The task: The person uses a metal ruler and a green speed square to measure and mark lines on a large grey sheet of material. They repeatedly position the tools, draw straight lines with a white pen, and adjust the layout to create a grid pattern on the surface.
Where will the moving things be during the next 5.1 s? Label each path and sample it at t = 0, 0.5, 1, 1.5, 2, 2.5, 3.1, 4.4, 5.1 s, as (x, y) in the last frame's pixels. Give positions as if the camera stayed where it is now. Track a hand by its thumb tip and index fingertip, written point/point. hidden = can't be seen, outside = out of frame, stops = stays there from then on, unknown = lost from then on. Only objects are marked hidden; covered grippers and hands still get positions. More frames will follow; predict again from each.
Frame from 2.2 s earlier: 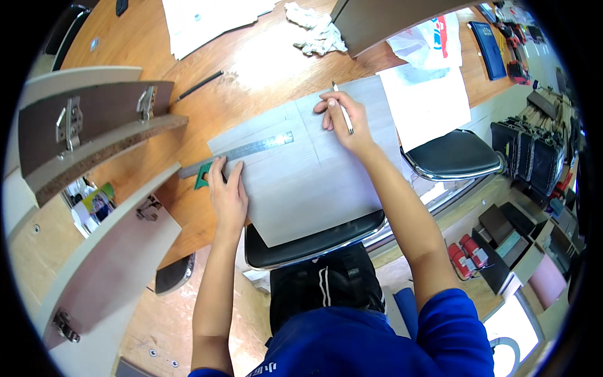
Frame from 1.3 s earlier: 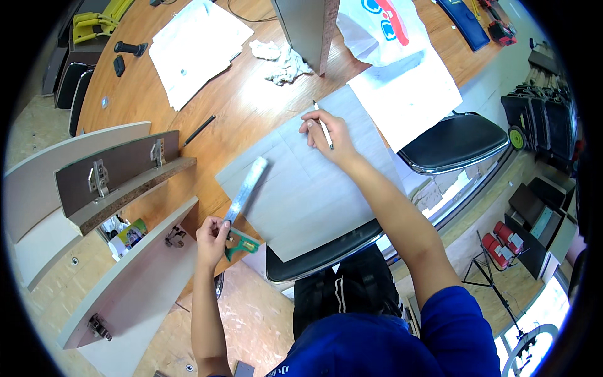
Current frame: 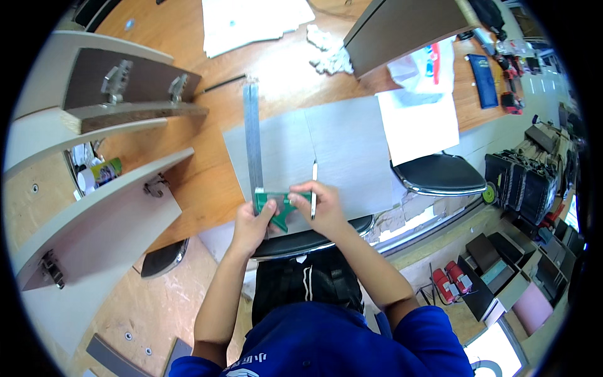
combination square with green head and steel ruler: (258, 174) (221, 216) (235, 238) (248, 249) (280, 267) (290, 299) (273, 310) (264, 313) (264, 313)
white pen: (314, 189) (285, 237) (303, 252) (275, 258) (329, 262) (343, 294) (321, 312) (310, 316) (309, 313)
left hand: (273, 202)/(275, 208) (251, 254)/(253, 245) (234, 288)/(234, 290) (242, 270)/(240, 271) (258, 289)/(253, 294) (268, 321)/(260, 322) (266, 326)/(262, 323) (259, 324)/(260, 323) (259, 323)/(259, 323)
right hand: (290, 198)/(291, 192) (261, 246)/(262, 237) (273, 245)/(272, 238) (252, 278)/(260, 261) (291, 278)/(307, 254) (302, 308)/(314, 288) (285, 326)/(294, 306) (277, 329)/(285, 310) (277, 328)/(284, 309)

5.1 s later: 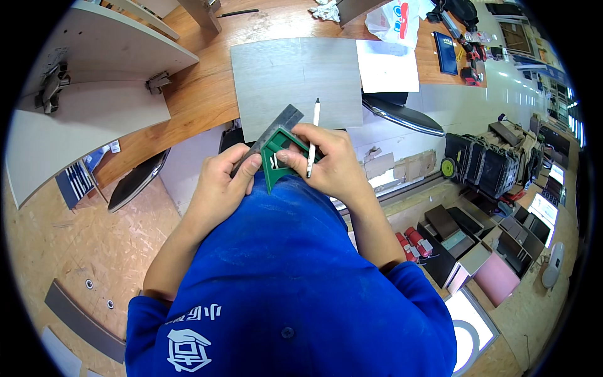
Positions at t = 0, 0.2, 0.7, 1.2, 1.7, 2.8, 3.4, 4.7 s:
combination square with green head and steel ruler: (269, 145) (269, 144) (268, 143) (267, 144) (269, 143) (267, 145) (268, 145) (333, 66)
white pen: (313, 138) (313, 137) (311, 137) (307, 140) (309, 139) (308, 138) (308, 138) (360, 107)
left hand: (262, 156)/(257, 171) (262, 155)/(256, 171) (262, 156)/(256, 170) (261, 158)/(258, 167) (260, 159)/(254, 172) (259, 162)/(251, 177) (259, 161)/(251, 176) (304, 52)/(292, 42)
right hand: (280, 160)/(289, 139) (281, 158)/(289, 138) (279, 161)/(289, 139) (275, 160)/(286, 146) (277, 161)/(286, 145) (279, 165)/(286, 147) (279, 163)/(289, 147) (347, 88)/(341, 92)

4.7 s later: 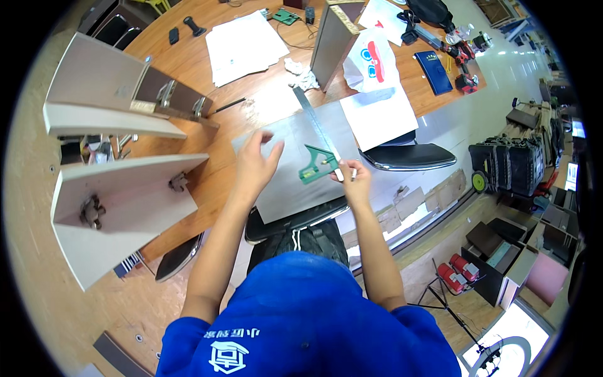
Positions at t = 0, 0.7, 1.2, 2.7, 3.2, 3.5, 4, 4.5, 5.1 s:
combination square with green head and steel ruler: (320, 141) (261, 110) (266, 107) (272, 112) stops
white pen: (354, 173) (313, 123) (303, 128) (301, 122) (296, 121) (295, 122) (296, 124) (298, 129) (299, 129)
left hand: (283, 144)/(272, 136) (263, 127)/(257, 125) (263, 122)/(258, 119) (277, 126)/(263, 107) (275, 126)/(261, 108) (274, 126)/(261, 107) (270, 127)/(257, 109) (274, 129)/(261, 110) (274, 131)/(263, 111)
right hand: (337, 160)/(334, 164) (301, 121)/(299, 120) (293, 125)/(292, 127) (289, 122)/(287, 120) (287, 124)/(286, 123) (287, 125)/(285, 123) (286, 127)/(284, 125) (290, 132)/(287, 129) (290, 132)/(287, 130)

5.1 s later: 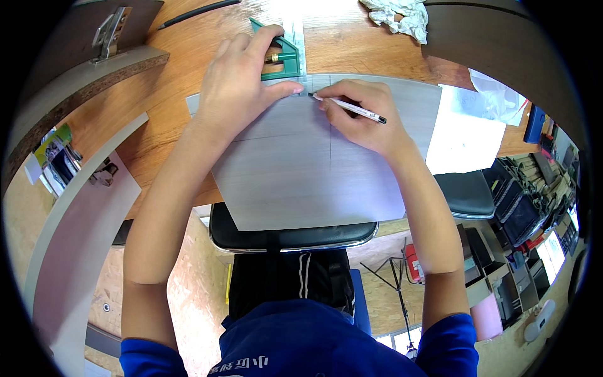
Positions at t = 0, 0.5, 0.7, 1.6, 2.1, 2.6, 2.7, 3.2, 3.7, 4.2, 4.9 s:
combination square with green head and steel ruler: (293, 51) (293, 51) (293, 50) (292, 52) (294, 51) (293, 52) (293, 53) (293, 53) (293, 53) (292, 52) (230, 130)
white pen: (349, 107) (349, 107) (348, 106) (346, 96) (345, 107) (346, 96) (347, 98) (346, 95) (349, 100) (345, 94) (372, 148)
left hand: (291, 85)/(278, 35) (294, 86)/(281, 35) (295, 87)/(280, 34) (294, 88)/(280, 35) (293, 87)/(280, 34) (294, 87)/(280, 34) (294, 87)/(280, 34) (294, 86)/(281, 34) (293, 85)/(280, 33) (290, 82)/(278, 34) (253, 219)/(230, 180)
right hand: (327, 105)/(322, 98) (326, 107)/(323, 98) (326, 106)/(323, 97) (325, 93)/(322, 83) (323, 103)/(322, 97) (327, 92)/(323, 85) (325, 96)/(321, 88) (326, 94)/(323, 91) (326, 95)/(319, 93) (324, 92)/(321, 91) (362, 140)/(344, 118)

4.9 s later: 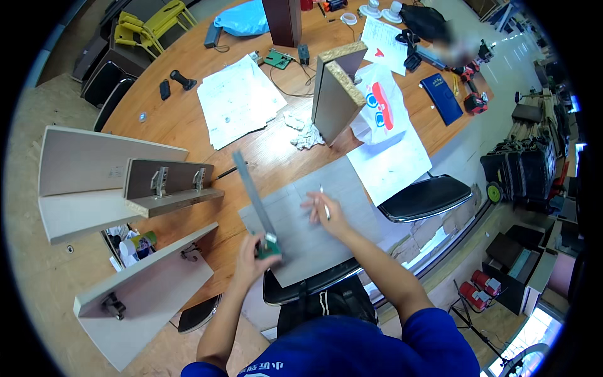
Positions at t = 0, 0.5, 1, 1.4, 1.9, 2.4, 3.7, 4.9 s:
combination square with green head and steel ruler: (259, 215) (277, 282) (270, 322) (227, 350) (227, 357) outside (281, 292) (287, 252)
white pen: (325, 204) (311, 292) (287, 322) (238, 351) (240, 356) (255, 343) (319, 318) (326, 276)
left hand: (280, 259)/(264, 236) (304, 312)/(283, 292) (274, 334)/(264, 322) (250, 360)/(236, 350) (243, 363)/(239, 359) outside (298, 318)/(291, 309) (302, 274)/(298, 279)
right hand: (315, 201)/(307, 197) (291, 296)/(284, 290) (279, 321)/(277, 322) (238, 356)/(238, 353) (246, 362)/(238, 358) (256, 349)/(247, 344) (303, 318)/(302, 318) (314, 281)/(305, 278)

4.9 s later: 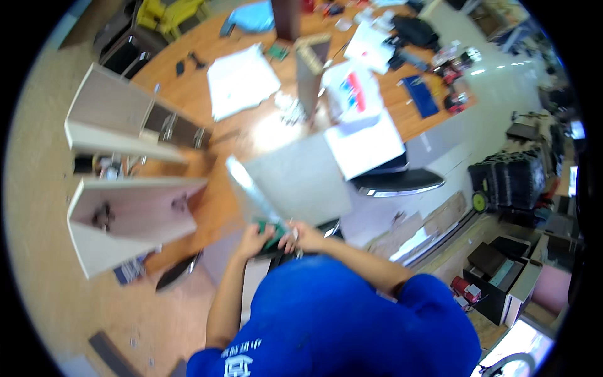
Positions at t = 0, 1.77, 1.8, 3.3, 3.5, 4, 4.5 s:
combination square with green head and steel ruler: (261, 207) (196, 225) (196, 226) (246, 217) (244, 220) (247, 220) (251, 221)
white pen: (294, 234) (251, 253) (251, 253) (281, 256) (284, 256) (284, 261) (289, 264)
left hand: (273, 230)/(269, 235) (216, 244)/(218, 241) (216, 244)/(217, 241) (242, 230)/(237, 227) (242, 231)/(238, 229) (246, 232)/(242, 229) (248, 234)/(244, 231)
right hand: (282, 236)/(275, 234) (234, 261)/(236, 253) (235, 262)/(236, 254) (259, 239)/(248, 247) (259, 239)/(244, 244) (262, 240)/(252, 255) (267, 240)/(258, 260)

